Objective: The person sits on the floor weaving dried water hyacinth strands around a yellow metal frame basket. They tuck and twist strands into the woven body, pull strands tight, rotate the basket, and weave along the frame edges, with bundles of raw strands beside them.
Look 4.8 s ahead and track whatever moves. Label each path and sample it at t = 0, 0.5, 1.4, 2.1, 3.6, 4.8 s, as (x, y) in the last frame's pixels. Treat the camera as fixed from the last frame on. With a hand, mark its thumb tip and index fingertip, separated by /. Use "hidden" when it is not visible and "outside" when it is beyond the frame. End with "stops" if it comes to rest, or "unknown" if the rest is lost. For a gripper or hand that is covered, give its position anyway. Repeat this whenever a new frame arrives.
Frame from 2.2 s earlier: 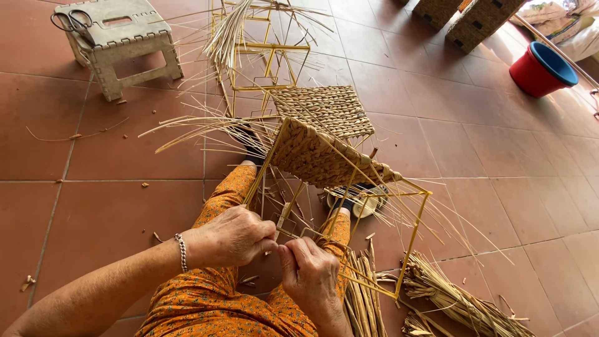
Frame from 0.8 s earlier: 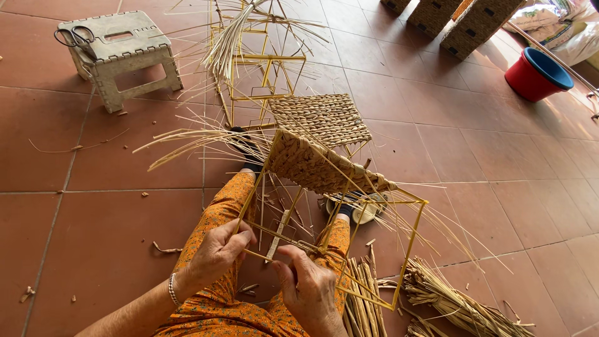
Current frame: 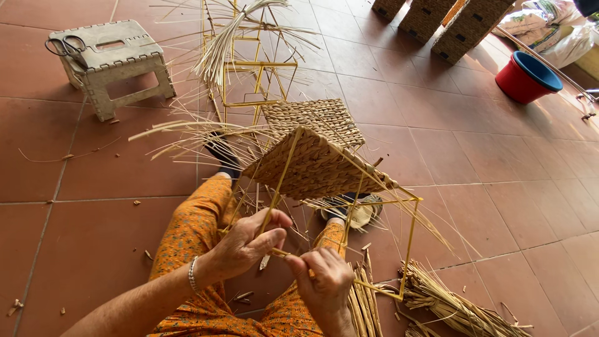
yellow metal basket frame with a long woven panel: (320, 178) (311, 177) (334, 122) (289, 165) (292, 191) (290, 188)
left hand: (280, 231)/(288, 223) (217, 204)/(216, 201) (186, 132)/(192, 134) (164, 192)/(168, 193) (271, 266)/(274, 248) (292, 248)/(297, 228)
right hand: (289, 252)/(301, 261) (359, 222)/(354, 231) (463, 229)/(434, 226) (386, 270)/(367, 246) (317, 250)/(318, 240) (311, 205)/(313, 204)

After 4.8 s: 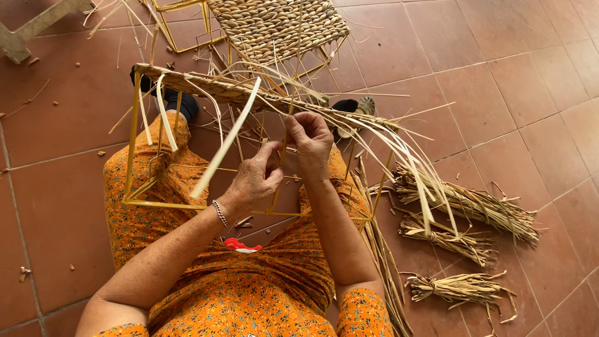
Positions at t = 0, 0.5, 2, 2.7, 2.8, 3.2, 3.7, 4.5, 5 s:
left hand: (277, 171)/(280, 149) (281, 170)/(283, 157) (278, 174)/(283, 178) (274, 201)/(262, 201) (275, 206)/(260, 208) (279, 208)/(264, 204) (260, 224)/(260, 214) (263, 213)/(261, 210) (265, 186)/(267, 178)
right hand: (291, 119)/(293, 117) (291, 115)/(286, 116) (280, 148)/(282, 140) (276, 169)/(278, 158) (276, 173)/(279, 158) (273, 190)/(275, 172) (270, 203)/(275, 204) (275, 212)/(278, 208) (276, 181)/(281, 179)

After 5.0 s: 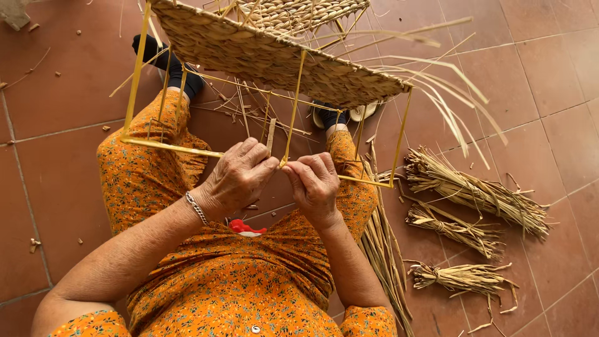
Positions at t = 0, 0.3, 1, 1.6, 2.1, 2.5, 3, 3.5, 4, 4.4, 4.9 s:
left hand: (271, 170)/(274, 161) (276, 162)/(276, 153) (280, 166)/(286, 160) (285, 167)/(282, 164) (284, 170)/(281, 164) (282, 169)/(280, 165) (282, 169)/(280, 165) (283, 170)/(281, 167) (281, 172)/(280, 168) stops
right hand: (283, 165)/(288, 163) (284, 156)/(294, 151) (304, 163)/(314, 162) (351, 176)/(361, 172) (380, 176)/(390, 173) (378, 184)/(383, 180) (372, 178)/(375, 186) (389, 169)/(393, 159) (395, 158)/(387, 158) (395, 157)/(389, 157) (409, 118)/(392, 115)

